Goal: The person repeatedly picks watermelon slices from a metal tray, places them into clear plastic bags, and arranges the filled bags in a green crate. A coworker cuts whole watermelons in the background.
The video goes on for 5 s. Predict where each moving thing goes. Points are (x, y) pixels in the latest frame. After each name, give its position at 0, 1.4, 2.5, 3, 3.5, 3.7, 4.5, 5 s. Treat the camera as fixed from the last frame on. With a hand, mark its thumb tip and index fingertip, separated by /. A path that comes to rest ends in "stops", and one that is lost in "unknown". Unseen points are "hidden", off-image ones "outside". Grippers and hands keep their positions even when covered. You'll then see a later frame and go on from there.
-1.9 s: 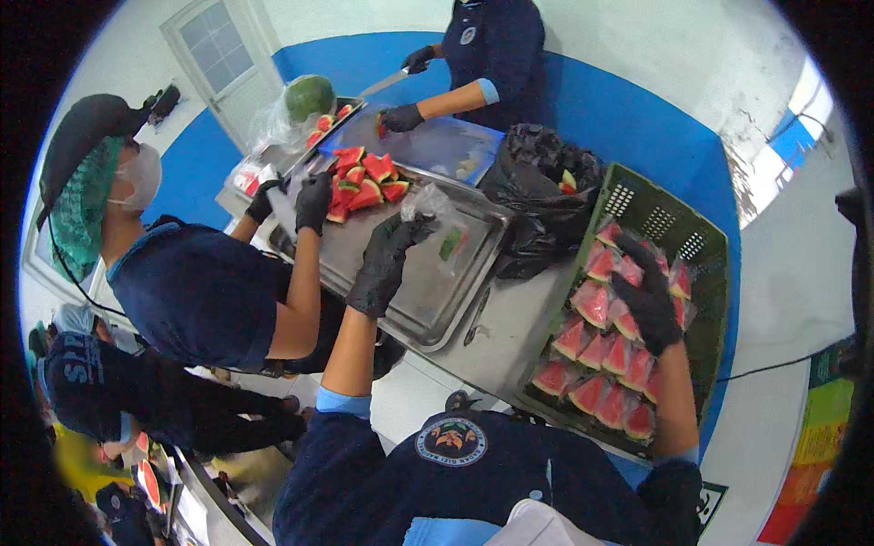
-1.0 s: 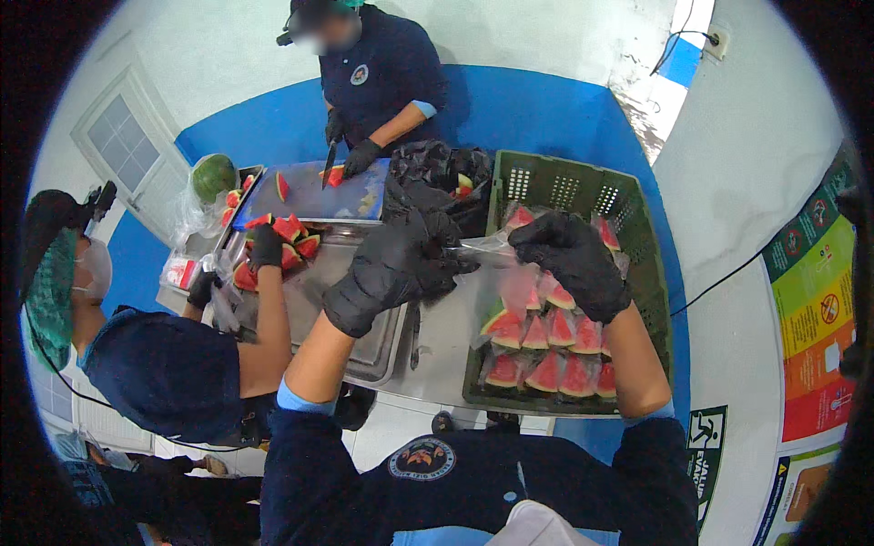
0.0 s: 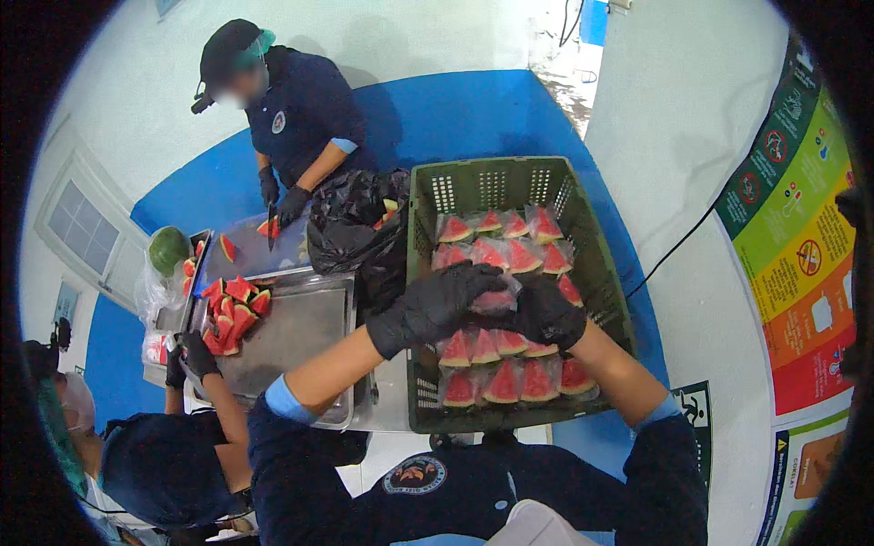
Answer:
bagged watermelon slice: (494, 293) (517, 231) stops
bagged watermelon slice: hidden hidden hidden (334, 356) (323, 355) (319, 372) (342, 355) (359, 328)
left hand: (484, 310)/(503, 272) (508, 224)/(498, 232) (299, 343)/(298, 337) (284, 345)/(279, 334) (292, 375)/(286, 357) (296, 375)/(288, 360) (304, 361)/(282, 325) (331, 324)/(335, 295)
right hand: (495, 310)/(483, 282) (567, 259)/(564, 234) (456, 270)/(448, 253) (321, 320)/(304, 300) (312, 320)/(306, 316) (303, 326)/(301, 322) (296, 333)/(294, 322) (372, 315)/(366, 307)

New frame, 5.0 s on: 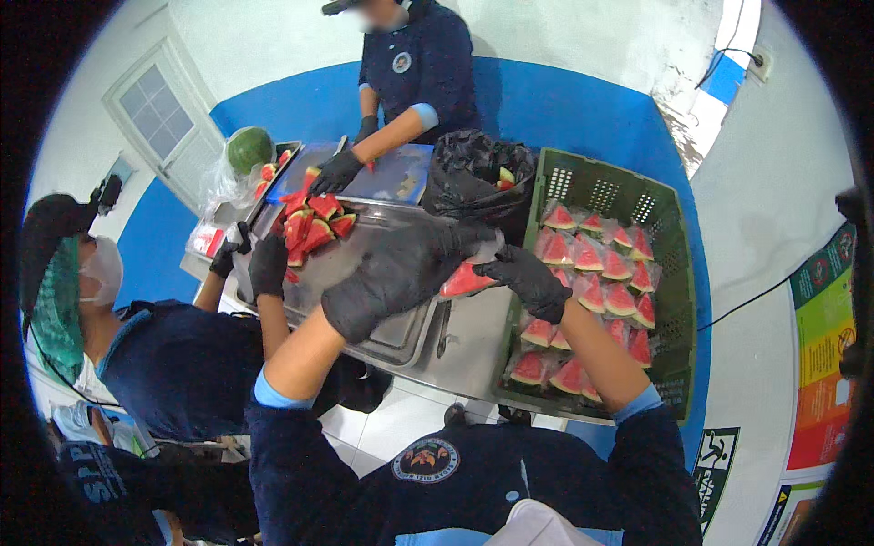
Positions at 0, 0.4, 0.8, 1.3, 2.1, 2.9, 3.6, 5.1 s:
bagged watermelon slice: (466, 277) (531, 293) (585, 203) (580, 230) (598, 227) stops
bagged watermelon slice: hidden (369, 285) (369, 285) (369, 285) (369, 285) (395, 275) (401, 327) (575, 267)
left hand: (468, 261)/(479, 235) (506, 307)/(545, 288) (584, 204)/(580, 180) (586, 226)/(575, 221) (573, 202)/(570, 178) (395, 288)/(391, 281) (385, 338)/(378, 321) (558, 273)/(590, 242)
right hand: (482, 268)/(474, 260) (536, 285)/(517, 280) (669, 277)/(652, 264) (660, 284)/(643, 282) (660, 290)/(649, 284) (519, 271)/(505, 257) (430, 278)/(426, 273) (567, 278)/(561, 239)

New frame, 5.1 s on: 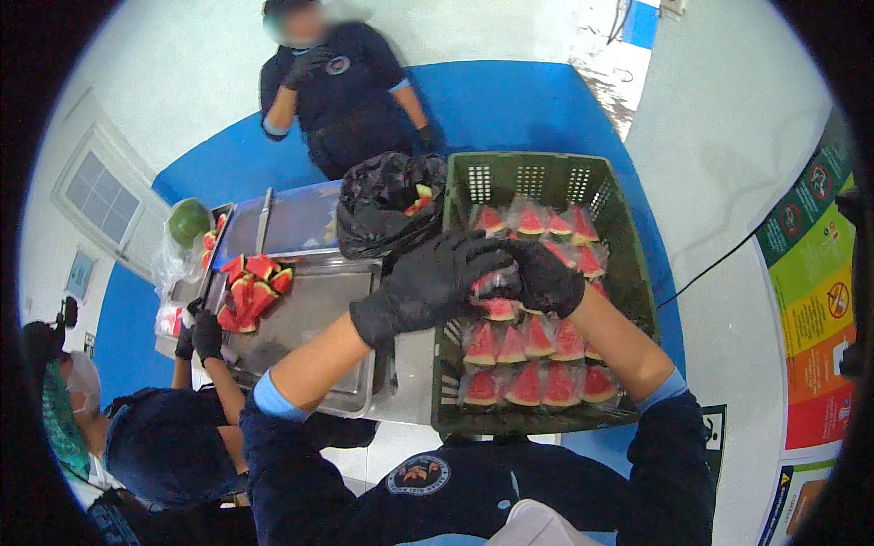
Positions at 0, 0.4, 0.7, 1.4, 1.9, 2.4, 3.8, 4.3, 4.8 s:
bagged watermelon slice: (494, 283) (503, 221) (494, 234) (500, 228) stops
bagged watermelon slice: hidden (333, 343) (333, 343) (330, 345) (327, 347) (308, 342) (344, 353) (375, 339) (470, 237)
left hand: (473, 298)/(498, 257) (504, 215)/(503, 207) (495, 230)/(497, 222) (435, 202)/(429, 188) (367, 348)/(362, 338) (293, 326)/(299, 317) (335, 323)/(332, 303) (363, 349)/(361, 307) (457, 264)/(458, 228)
right hand: (489, 297)/(476, 255) (597, 240)/(569, 247) (600, 250)/(579, 247) (602, 258)/(586, 246) (511, 253)/(489, 245) (330, 316)/(326, 304) (369, 321)/(358, 292) (398, 334)/(387, 322) (488, 244)/(469, 224)

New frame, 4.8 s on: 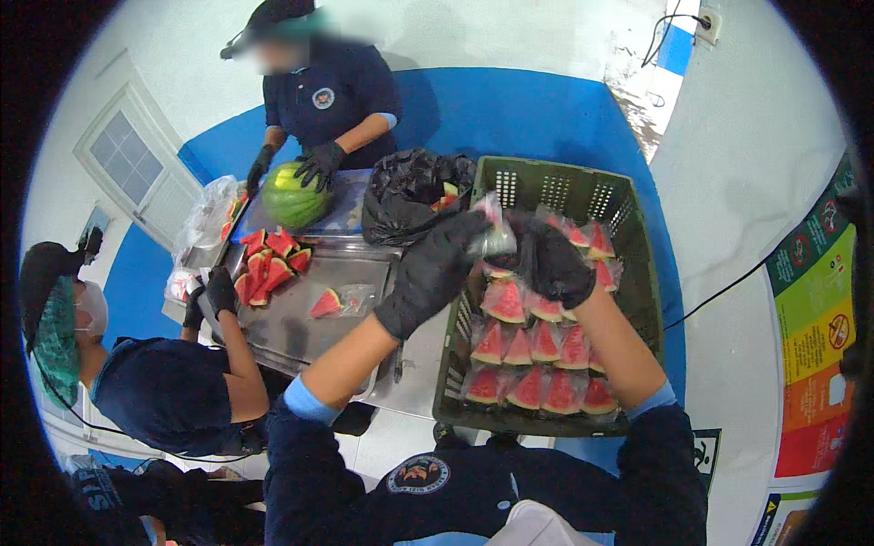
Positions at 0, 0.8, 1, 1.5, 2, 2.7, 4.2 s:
bagged watermelon slice: (493, 232) (500, 210) (497, 211) (498, 216) (502, 215) stops
bagged watermelon slice: (332, 303) (332, 303) (332, 303) (332, 303) (332, 303) (338, 308) (427, 278)
left hand: (476, 258)/(482, 223) (445, 273)/(431, 251) (430, 288)/(418, 269) (424, 310)/(415, 293) (355, 338)/(350, 328) (329, 297)/(327, 294) (382, 304)/(388, 303)
right hand: (509, 242)/(492, 221) (500, 208)/(506, 200) (497, 207)/(503, 194) (504, 214)/(510, 198) (511, 207)/(517, 199) (378, 295)/(370, 258) (438, 282)/(438, 260)

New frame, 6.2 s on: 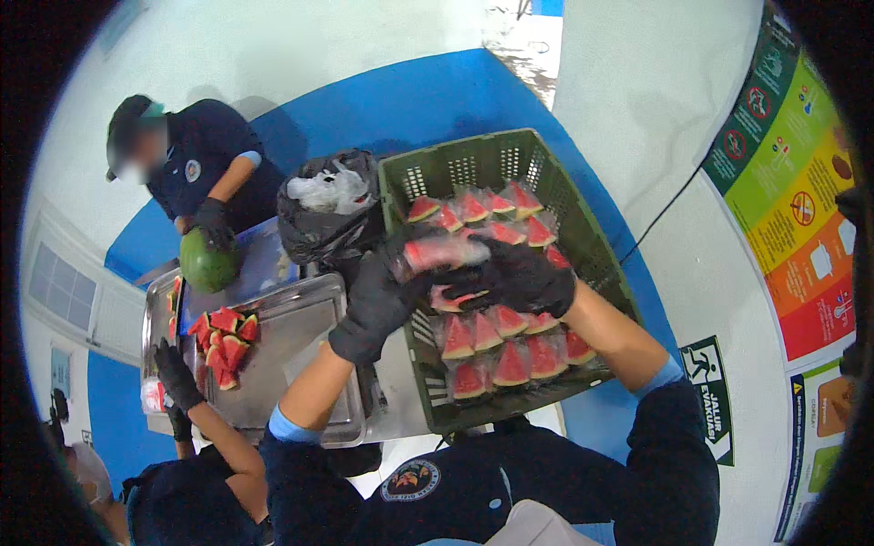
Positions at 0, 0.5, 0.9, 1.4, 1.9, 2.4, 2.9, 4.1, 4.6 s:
bagged watermelon slice: (440, 254) (494, 179) (530, 219) (583, 356) (583, 344) stops
bagged watermelon slice: (303, 366) (303, 366) (303, 366) (303, 366) (303, 366) (345, 352) (350, 345) (361, 367) (415, 332)
left hand: (445, 272)/(447, 238) (481, 168)/(482, 169) (527, 218)/(523, 217) (584, 346)/(581, 345) (395, 292)/(384, 272) (343, 353)/(342, 349) (345, 355)/(344, 349) (322, 327)/(317, 311) (343, 312)/(338, 268)
right hand: (483, 264)/(447, 250) (537, 258)/(523, 252) (579, 210)/(573, 198) (567, 215)/(560, 200) (564, 220)/(556, 204) (402, 303)/(387, 293) (348, 326)/(345, 320) (364, 359)/(345, 330) (416, 337)/(406, 293)

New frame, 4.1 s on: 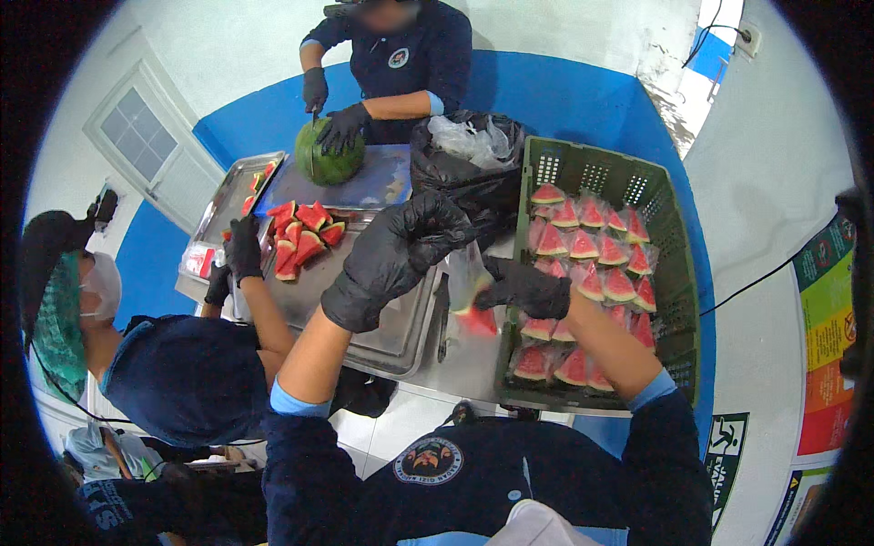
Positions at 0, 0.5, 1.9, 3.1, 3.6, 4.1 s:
bagged watermelon slice: (472, 299) (535, 288) (616, 377) hidden hidden hidden
bagged watermelon slice: (365, 280) (365, 280) (365, 280) (406, 286) (461, 304) (582, 349)
left hand: (462, 244)/(461, 229) (489, 239)/(487, 202) (602, 371)/(606, 365) (362, 245)/(368, 235) (429, 248)/(438, 231) (574, 343)/(609, 313)
right hand: (470, 295)/(458, 264) (528, 295)/(528, 254) (628, 381)/(617, 359) (402, 328)/(407, 252) (456, 301)/(456, 285) (612, 337)/(605, 304)

